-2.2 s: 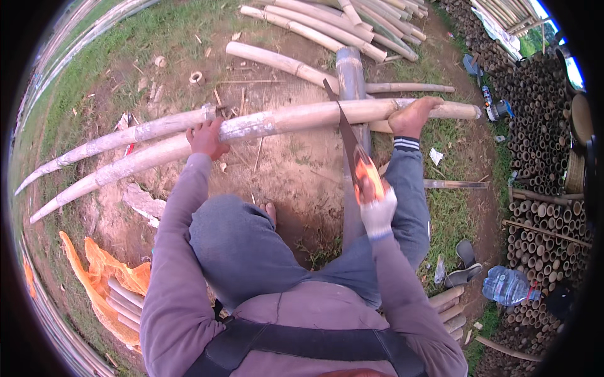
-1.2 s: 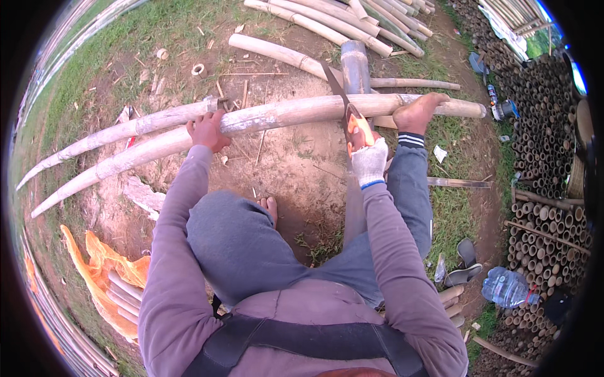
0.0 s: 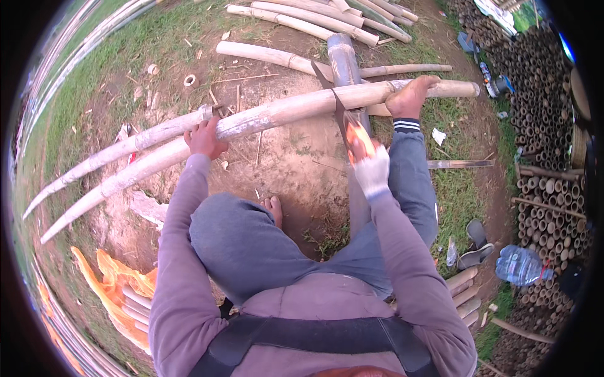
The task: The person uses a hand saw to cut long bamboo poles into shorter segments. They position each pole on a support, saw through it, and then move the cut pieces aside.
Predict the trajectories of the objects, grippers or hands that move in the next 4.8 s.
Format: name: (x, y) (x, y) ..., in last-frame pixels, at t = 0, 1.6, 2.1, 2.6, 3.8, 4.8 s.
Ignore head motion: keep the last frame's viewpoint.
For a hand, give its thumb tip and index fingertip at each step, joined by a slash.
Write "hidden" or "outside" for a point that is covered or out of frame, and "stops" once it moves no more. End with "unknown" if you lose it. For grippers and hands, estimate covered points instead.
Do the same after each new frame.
hand saw with orange handle: (346, 121) (334, 112) (333, 105) (340, 124) (340, 116) (326, 173)
long tapered bamboo pole: (238, 123) (234, 127) (231, 122) (230, 123) (228, 120) (197, 170)
left hand: (223, 147)/(217, 120) (224, 149)/(216, 120) (216, 146)/(207, 117) (216, 147)/(209, 119) (214, 144)/(206, 115) (232, 172)/(225, 145)
right hand: (360, 147)/(360, 150) (356, 146)/(361, 147) (342, 123)/(349, 131) (352, 153)/(358, 158) (355, 145)/(359, 150) (330, 227)/(339, 223)

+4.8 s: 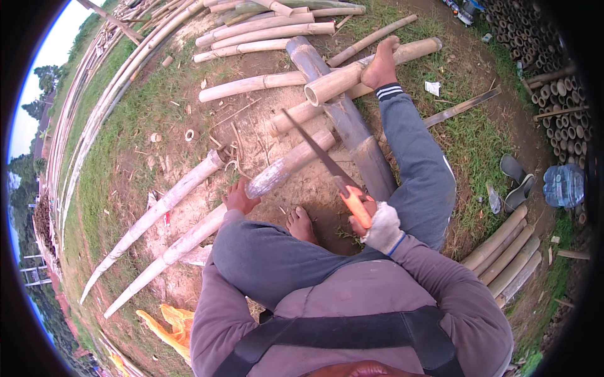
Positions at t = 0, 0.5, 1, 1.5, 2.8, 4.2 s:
hand saw with orange handle: (334, 170) (317, 175) (317, 184) stops
long tapered bamboo pole: (226, 209) (213, 220) (265, 190) stops
short thick bamboo segment: (368, 70) (368, 70) (368, 70) (380, 73) (490, 260) hidden
left hand: (256, 200)/(241, 179) (231, 216)/(233, 207) (202, 273)/(205, 240) (207, 252)/(209, 231) (266, 201)/(266, 169) (242, 244)/(230, 221)
right hand: (351, 219)/(359, 212) (343, 218)/(351, 203) (359, 85)/(364, 93) (383, 62)/(377, 69) (458, 272)/(468, 267) (377, 165)/(381, 153)

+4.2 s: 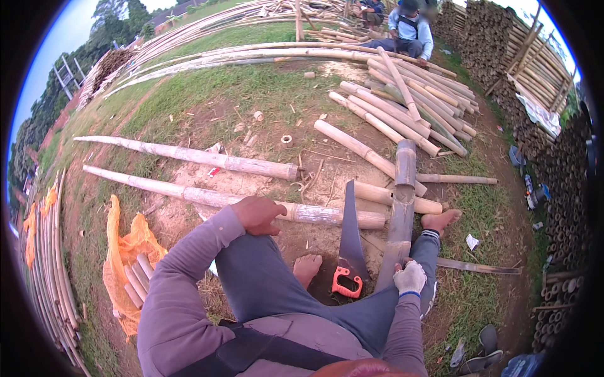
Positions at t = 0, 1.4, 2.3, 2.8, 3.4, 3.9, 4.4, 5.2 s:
hand saw with orange handle: (350, 247) (350, 247) (351, 242) (402, 266) (433, 331) (456, 318) stops
long tapered bamboo pole: (236, 203) (236, 203) (236, 203) (268, 209) (265, 210) (366, 184) (370, 188) (366, 194)
thin split bamboo measuring stick: (474, 268) (474, 268) (474, 268) (474, 268) (474, 268) (474, 268) (478, 265) (477, 226)
left hand: (277, 233)/(283, 213) (287, 231)/(294, 211) (284, 220)/(290, 201) (260, 226)/(266, 195) (258, 216)/(268, 198) (368, 198)/(373, 178) (378, 186)/(386, 169) (420, 244)/(417, 233)
right hand: (398, 268)/(407, 262) (373, 270)/(383, 266) (328, 294)/(334, 282) (393, 292)/(402, 280) (418, 291)/(425, 289) (437, 296)/(441, 300) (442, 269)/(449, 270) (435, 237)/(449, 231)

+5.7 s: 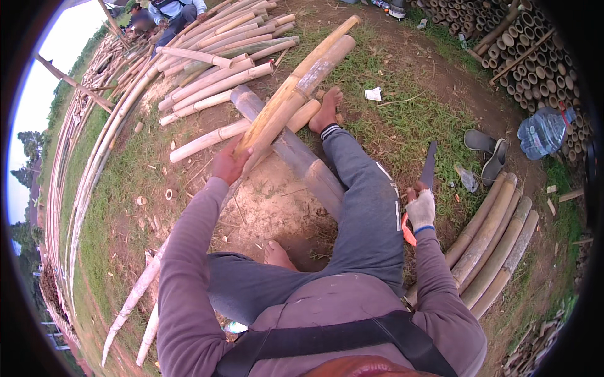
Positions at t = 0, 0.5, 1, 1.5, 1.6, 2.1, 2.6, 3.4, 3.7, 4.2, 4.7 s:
hand saw with orange handle: (426, 179) (423, 189) (411, 188) (403, 192) (393, 185) (257, 228) (250, 223) (251, 217) (235, 202) (215, 224) (201, 216)
long tapered bamboo pole: (241, 174) (241, 174) (241, 174) (241, 174) (241, 174) (241, 174) (241, 174) (241, 174) (241, 174) (241, 174) (206, 224)
thin split bamboo measuring stick: (291, 83) (292, 95) (272, 114) (251, 145) (245, 151) (229, 177) (226, 177) hidden hidden (376, 102) (390, 138)
left hand: (253, 151)/(243, 134) (247, 160)/(239, 144) (241, 168)/(233, 155) (245, 163)/(237, 156) (239, 166)/(231, 160) (237, 165)/(226, 158) (236, 165)/(223, 160) (238, 165)/(228, 160) (241, 163)/(231, 156) (376, 152)/(365, 138) (203, 247)/(182, 224)
right hand: (409, 190)/(416, 186) (407, 226)/(412, 226) (412, 227)/(413, 228) (443, 206)/(437, 203) (452, 199)/(443, 196) (283, 262)/(289, 253) (260, 257)/(268, 251) (268, 249)/(278, 250) (252, 236)/(265, 238) (304, 254)/(311, 246) (314, 227)/(319, 217)

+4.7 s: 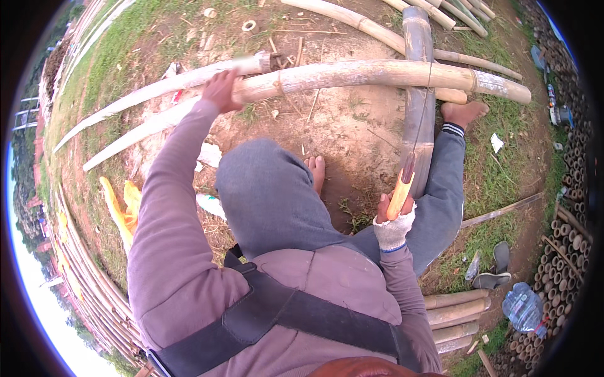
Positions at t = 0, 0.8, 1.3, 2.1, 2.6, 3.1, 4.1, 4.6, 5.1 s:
hand saw with orange handle: (411, 156) (429, 137) (426, 129) (423, 126) (420, 102) (420, 76) (417, 78) (423, 85) (422, 70)
long tapered bamboo pole: (269, 86) (320, 76) (319, 78) (318, 81) (320, 76) (321, 75) stops
left hand: (243, 103)/(241, 66) (297, 93)/(298, 72) (300, 96)/(298, 71) (299, 96)/(298, 72) (299, 93)/(298, 70) (301, 92)/(300, 70) stops
right hand: (382, 196)/(395, 193) (423, 191)/(431, 185) (431, 179)/(439, 166) (431, 174)/(439, 161) (430, 141)/(438, 130) (434, 106)/(438, 99) (431, 110)/(438, 108) (437, 113)/(440, 114) (434, 97)/(440, 103)

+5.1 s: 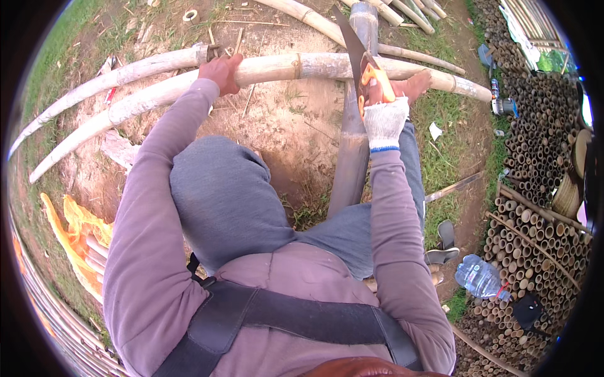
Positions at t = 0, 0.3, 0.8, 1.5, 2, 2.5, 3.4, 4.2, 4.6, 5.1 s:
hand saw with orange handle: (361, 62) (369, 138) (366, 140) (358, 89) (354, 76) stops
long tapered bamboo pole: (257, 69) (252, 73) (251, 73) (250, 72) (243, 73) (250, 68) stops
left hand: (233, 86)/(236, 63) (229, 93)/(231, 68) (229, 92)/(231, 67) (232, 93)/(233, 70) (235, 92)/(230, 58) (224, 91)/(224, 64) (224, 94)/(224, 66) (230, 93)/(226, 65) stops
right hand: (372, 89)/(378, 94) (382, 185)/(381, 176) (377, 193)/(381, 186) (370, 129)/(375, 126) (361, 110)/(365, 108) (361, 100)/(363, 98) (364, 99)/(365, 103) (363, 106)/(366, 112) stops

